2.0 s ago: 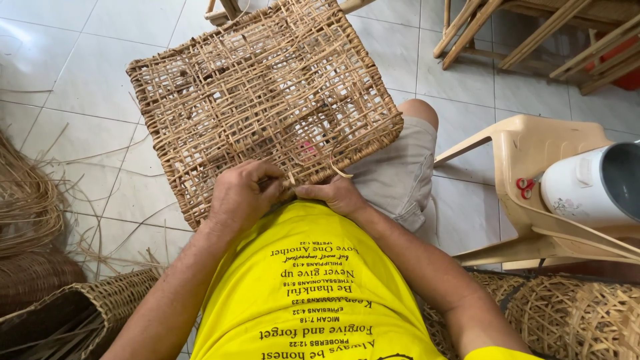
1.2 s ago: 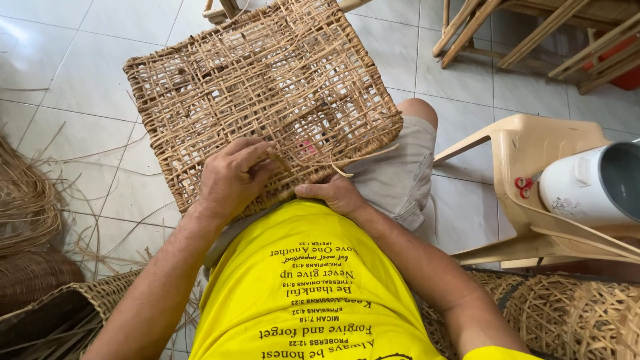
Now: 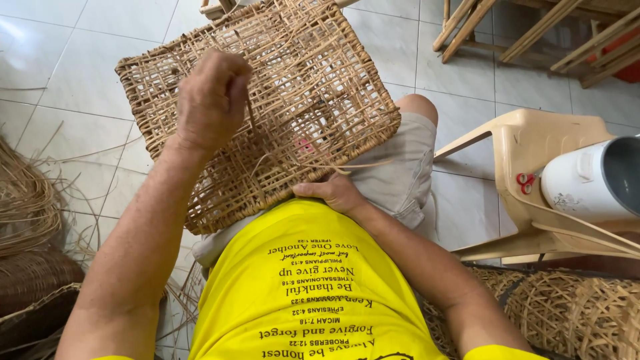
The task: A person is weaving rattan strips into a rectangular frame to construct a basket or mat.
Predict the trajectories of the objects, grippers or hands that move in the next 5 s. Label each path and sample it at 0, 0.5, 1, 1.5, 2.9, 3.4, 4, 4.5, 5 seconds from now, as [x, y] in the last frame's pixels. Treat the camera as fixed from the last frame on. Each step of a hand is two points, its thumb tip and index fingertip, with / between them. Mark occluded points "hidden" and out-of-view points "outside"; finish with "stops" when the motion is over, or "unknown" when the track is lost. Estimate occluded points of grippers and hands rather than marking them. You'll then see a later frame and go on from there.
thin rattan strip: [251, 118] [248, 124] [247, 124] [249, 126] [271, 137] [229, 153] [213, 131] [246, 121] [256, 125]
left hand: [230, 72]/[241, 75] [244, 143]/[246, 140] [263, 175]/[263, 173] [288, 174]/[286, 172] [274, 136]/[261, 129] [272, 143]/[265, 140] [257, 133]/[253, 128] [245, 116]/[242, 110] [257, 121]/[253, 116]
right hand: [294, 186]/[297, 187] [298, 194]/[295, 177] [302, 195]/[299, 174] [306, 196]/[303, 175] [297, 199]/[297, 167] [303, 199]/[304, 170] [307, 197]/[305, 173] [311, 179]/[307, 188] [349, 178]/[349, 156]

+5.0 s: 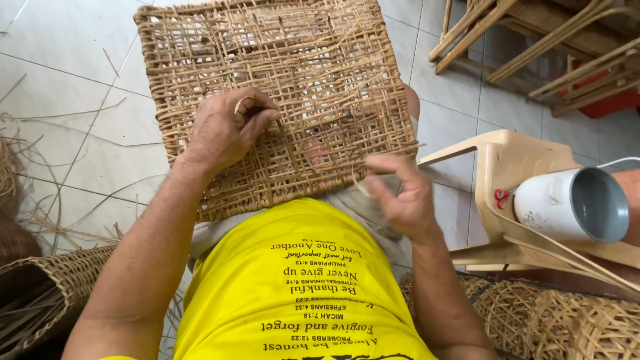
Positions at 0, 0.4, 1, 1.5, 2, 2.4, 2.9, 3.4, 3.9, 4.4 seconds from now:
rectangular woven rattan panel: [274, 100] [277, 101] [259, 101] [285, 96] [289, 94] [284, 95] [283, 95] stops
thin rattan strip: [274, 116] [274, 115] [246, 115] [286, 119] [313, 132] [314, 131] [313, 123] [311, 118] [315, 123] [320, 128]
left hand: [276, 113]/[272, 106] [274, 113]/[270, 107] [259, 108]/[256, 105] [282, 105]/[288, 100] [299, 127]/[298, 110] [282, 169]/[282, 170] [287, 170]/[274, 166] [286, 172]/[275, 167] [279, 174]/[276, 169] [258, 135]/[264, 126]
right hand: [360, 181]/[362, 160] [378, 153]/[398, 126] [364, 161]/[379, 128] [328, 153]/[321, 126] [304, 148]/[300, 144] [312, 135]/[308, 132] [308, 124]/[304, 122] [309, 119]/[305, 118] [313, 120]/[306, 119] [320, 130]/[311, 126]

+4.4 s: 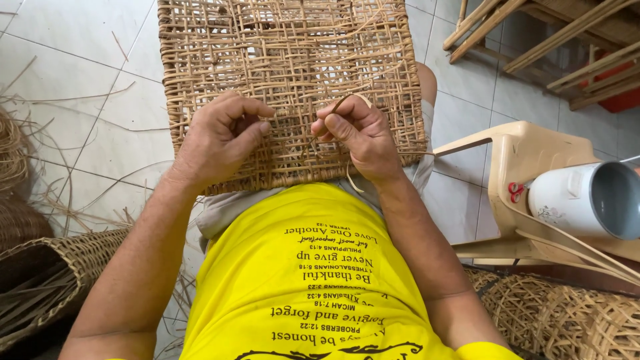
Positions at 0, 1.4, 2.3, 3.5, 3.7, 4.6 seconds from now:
thin rattan strip: [326, 117] [319, 105] [312, 169] [319, 157] stops
left hand: [263, 124]/[269, 114] [291, 153]/[277, 160] [294, 155]/[281, 156] [290, 152]/[284, 152] [289, 153]/[285, 151] [295, 155]/[286, 144]
right hand: [327, 119]/[318, 115] [314, 126]/[313, 104] [313, 165]/[305, 158] [326, 143]/[321, 136] [324, 144]/[320, 137] [319, 148]/[315, 140]

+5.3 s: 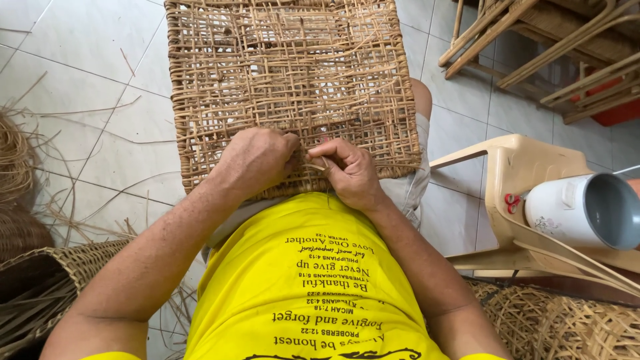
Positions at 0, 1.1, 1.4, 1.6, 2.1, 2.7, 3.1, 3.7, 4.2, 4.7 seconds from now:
thin rattan strip: [315, 165] [316, 172] [315, 175] [313, 174] [316, 163] [316, 166] [314, 173] [308, 179] stops
left hand: [292, 166]/[283, 156] [293, 163]/[282, 160] [295, 166]/[283, 161] [296, 164]/[280, 162] [291, 162]/[281, 159] [294, 161]/[281, 159] [295, 159]/[284, 158] [291, 152]/[286, 152] [296, 153]/[291, 151] [299, 143]/[289, 148]
right hand: [314, 158]/[310, 150] [319, 160]/[315, 152] [314, 167]/[311, 161] [314, 166]/[309, 159] [308, 156]/[304, 153] [319, 162]/[308, 156] [316, 167]/[305, 167] [305, 172]/[301, 174] [302, 172]/[301, 175] [299, 173]/[297, 170]

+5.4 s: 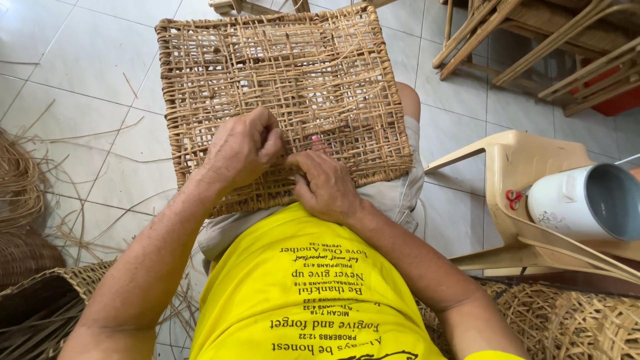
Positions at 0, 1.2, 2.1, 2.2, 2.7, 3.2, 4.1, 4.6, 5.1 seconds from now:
thin rattan strip: [284, 152] [288, 138] [282, 119] [279, 116] [280, 110] [284, 140] [291, 142] [303, 156] [301, 151]
left hand: [275, 135]/[271, 134] [284, 202]/[286, 188] [285, 205]/[294, 188] [285, 207]/[294, 190] [290, 146]/[289, 143] [292, 128]/[294, 120] [282, 105]/[285, 106] [277, 142]/[276, 139] [275, 149]/[271, 150]
right hand: [299, 178]/[284, 166] [284, 121]/[288, 130] [276, 115]/[277, 123] [274, 115]/[274, 122] [269, 113]/[275, 114] [292, 136]/[281, 121] [302, 151]/[281, 134] [308, 146]/[304, 137] [303, 141]/[295, 135]

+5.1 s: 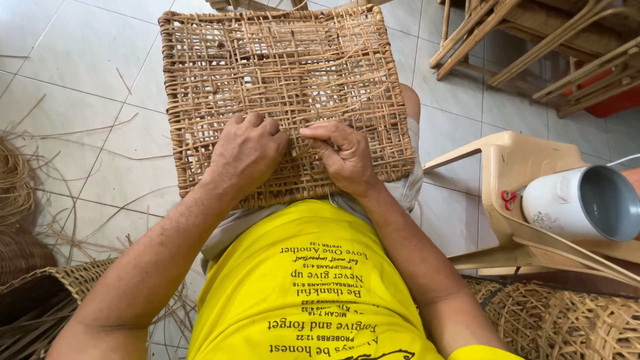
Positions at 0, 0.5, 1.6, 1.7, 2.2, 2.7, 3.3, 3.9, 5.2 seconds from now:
thin rattan strip: [305, 148] [293, 153] [283, 163] [281, 164] [284, 162] [282, 162] [282, 159] [291, 155] [287, 151]
left hand: [277, 146]/[273, 147] [275, 146]/[270, 141] [283, 140]/[286, 137] [284, 141]/[281, 135] [283, 139]/[281, 143] [276, 144]/[273, 144] [273, 149]/[271, 145] [280, 143]/[280, 146] [282, 141]/[275, 139]
right hand: [307, 138]/[300, 132] [300, 141]/[291, 139] [300, 153]/[292, 158] [299, 155]/[293, 161] [301, 162]/[293, 167] [303, 162]/[294, 166] [300, 151]/[288, 156] [297, 165]/[292, 169] [296, 153]/[291, 161]

